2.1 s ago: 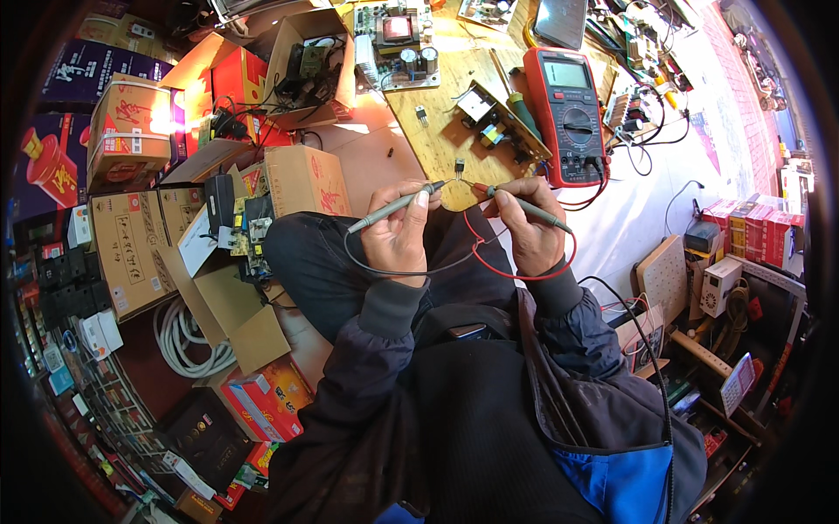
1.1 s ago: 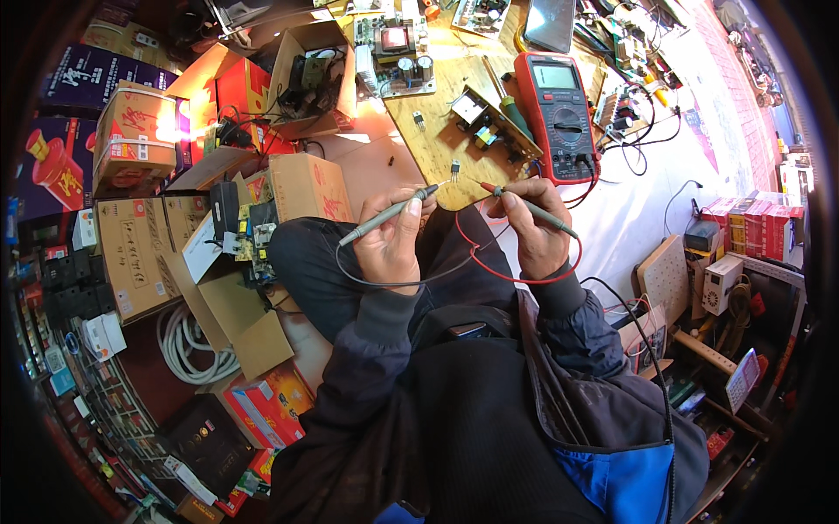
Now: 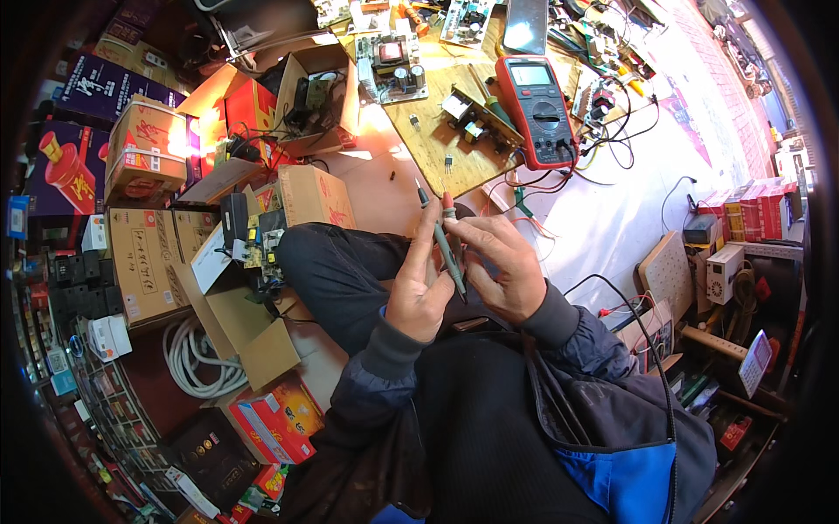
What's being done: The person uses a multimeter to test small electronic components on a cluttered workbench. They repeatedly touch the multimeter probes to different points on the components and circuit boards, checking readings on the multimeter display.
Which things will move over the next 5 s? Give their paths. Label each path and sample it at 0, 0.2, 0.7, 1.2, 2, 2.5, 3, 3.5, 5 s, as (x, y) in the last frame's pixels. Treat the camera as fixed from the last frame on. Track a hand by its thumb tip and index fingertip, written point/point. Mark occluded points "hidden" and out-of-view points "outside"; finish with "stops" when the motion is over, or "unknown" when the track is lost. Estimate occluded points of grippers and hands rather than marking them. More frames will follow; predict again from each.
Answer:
grey multimeter probe with black tip: (440, 240) (441, 240) (488, 211) (521, 190) (530, 203) (512, 197) stops
grey multimeter probe with red tip: (454, 236) (454, 237) (444, 249) (352, 216) (376, 200) (389, 198) stops
left hand: (454, 271)/(432, 198) (454, 269)/(431, 198) (453, 268)/(449, 215) (361, 244)/(346, 180) (378, 192)/(397, 179) (414, 189)/(414, 177) stops
right hand: (474, 258)/(453, 222) (467, 266)/(451, 231) (483, 236)/(481, 226) (538, 230)/(515, 187) (509, 194)/(525, 190) (491, 186)/(487, 180) stops

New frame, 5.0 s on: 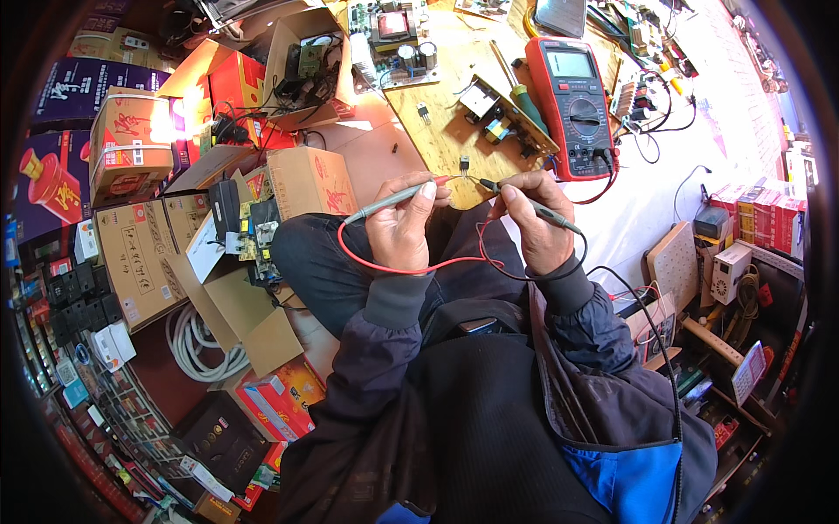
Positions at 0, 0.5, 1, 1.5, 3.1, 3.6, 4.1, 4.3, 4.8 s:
grey multimeter probe with black tip: (532, 204) (533, 205) (534, 205) (534, 205) (448, 283) (423, 275) (448, 165) (445, 166) (429, 168)
grey multimeter probe with red tip: (396, 198) (396, 198) (396, 198) (396, 198) (464, 277) (551, 240) (532, 216) (540, 222) (512, 204)
left hand: (427, 186)/(426, 176) (427, 185)/(426, 177) (427, 186)/(426, 176) (427, 185)/(426, 175) (423, 260)/(466, 241) (390, 251)/(437, 245) (475, 179)/(456, 165) (467, 171)/(455, 167) (457, 175)/(446, 174)

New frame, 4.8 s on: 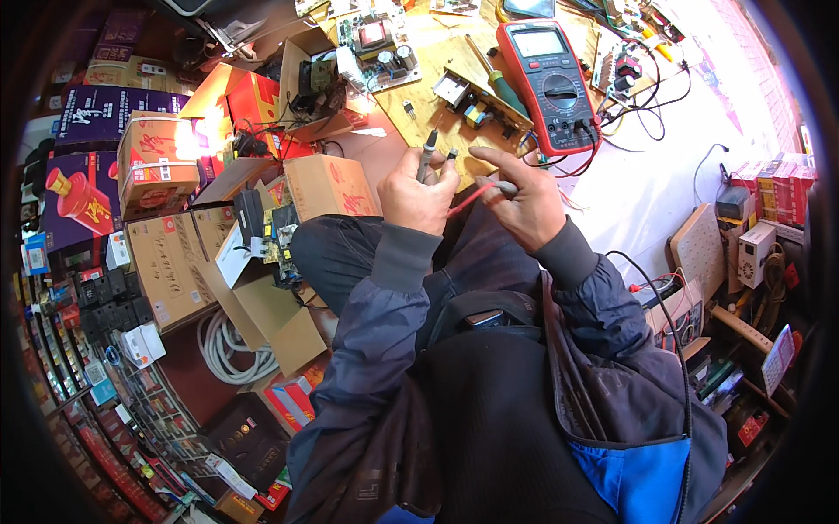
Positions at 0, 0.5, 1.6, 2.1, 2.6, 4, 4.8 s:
grey multimeter probe with black tip: (423, 161) (423, 160) (408, 162) (405, 162) (394, 164) (399, 216) (418, 221)
grey multimeter probe with red tip: (505, 187) (518, 194) (494, 191) (508, 197) (535, 200) (547, 185) (531, 181)
small black three-legged transistor: (452, 155) (454, 154) (445, 155) (439, 159) (425, 157) (448, 154) (448, 154)
left hand: (451, 165)/(441, 165) (451, 165)/(439, 162) (434, 156)/(438, 170) (422, 159)/(433, 167) (411, 160)/(428, 164) (399, 199)/(421, 219) (418, 218)/(419, 179)
right hand: (487, 181)/(480, 157) (496, 182)/(490, 160) (475, 201)/(454, 158) (475, 193)/(466, 166) (483, 201)/(505, 205) (523, 183)/(526, 168) (508, 179)/(508, 171)

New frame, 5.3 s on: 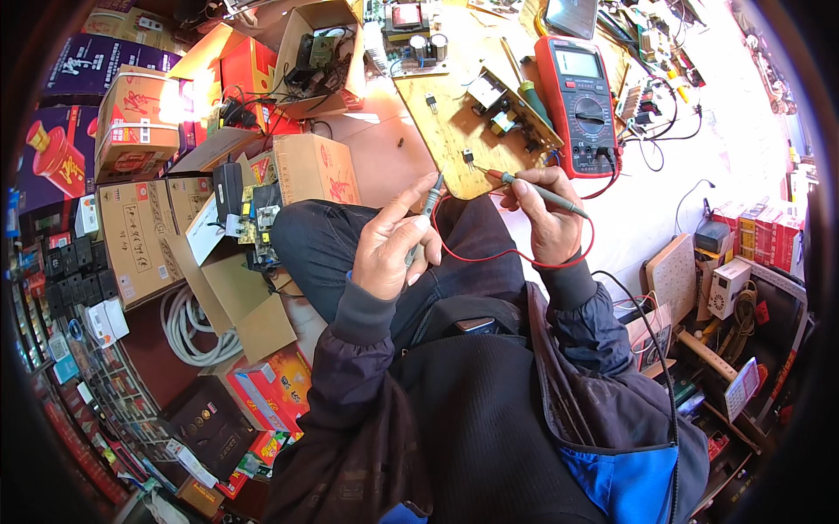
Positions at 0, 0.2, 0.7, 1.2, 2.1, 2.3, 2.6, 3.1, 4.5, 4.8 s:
grey multimeter probe with black tip: (422, 220) (424, 217) (436, 204) (436, 203) (401, 157) (400, 155) (401, 154) (401, 154) (404, 144) (401, 165)
grey multimeter probe with red tip: (539, 193) (538, 190) (536, 190) (537, 189) (514, 156) (506, 136) (502, 135) (497, 136) (504, 140) (508, 150)
left hand: (420, 215)/(432, 178) (421, 212)/(436, 176) (435, 198)/(447, 168) (435, 198)/(447, 168) (398, 155)/(410, 123) (396, 152)/(408, 121) (397, 152)/(411, 122) (398, 151)/(411, 118) (400, 143)/(412, 113) (398, 167)/(408, 130)
right hand: (520, 185)/(519, 181) (521, 182)/(519, 181) (520, 183)/(520, 182) (519, 184)/(519, 182) (494, 153)/(495, 136) (484, 132)/(482, 118) (479, 131)/(478, 118) (477, 132)/(478, 121) (481, 134)/(482, 121) (489, 147)/(488, 131)

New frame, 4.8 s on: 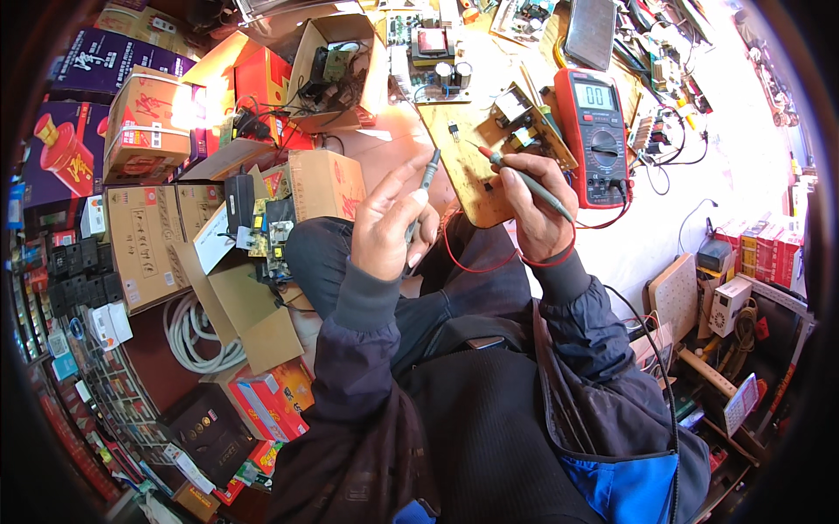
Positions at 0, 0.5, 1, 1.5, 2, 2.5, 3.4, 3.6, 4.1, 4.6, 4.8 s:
grey multimeter probe with black tip: (422, 191) (432, 254) (423, 280) (389, 288) (398, 269) (413, 247) (425, 225) (427, 227) (430, 228) stops
grey multimeter probe with red tip: (526, 179) (560, 239) (567, 257) (592, 269) (563, 252) (539, 231) (555, 238) (557, 229) (544, 216) stops
left hand: (419, 193)/(429, 155) (432, 247)/(438, 207) (404, 276)/(432, 239) (400, 292)/(407, 255) (406, 265)/(419, 235) (428, 244)/(431, 220) (438, 219)/(442, 203) (441, 218)/(445, 203) (447, 221)/(450, 205) stops
right hand: (507, 176)/(507, 161) (542, 234)/(541, 218) (547, 251)/(546, 235) (574, 255)/(567, 248) (546, 243)/(540, 225) (523, 226)/(519, 215) (539, 230)/(534, 216) (539, 222)/(534, 208) (525, 209)/(522, 197) stops

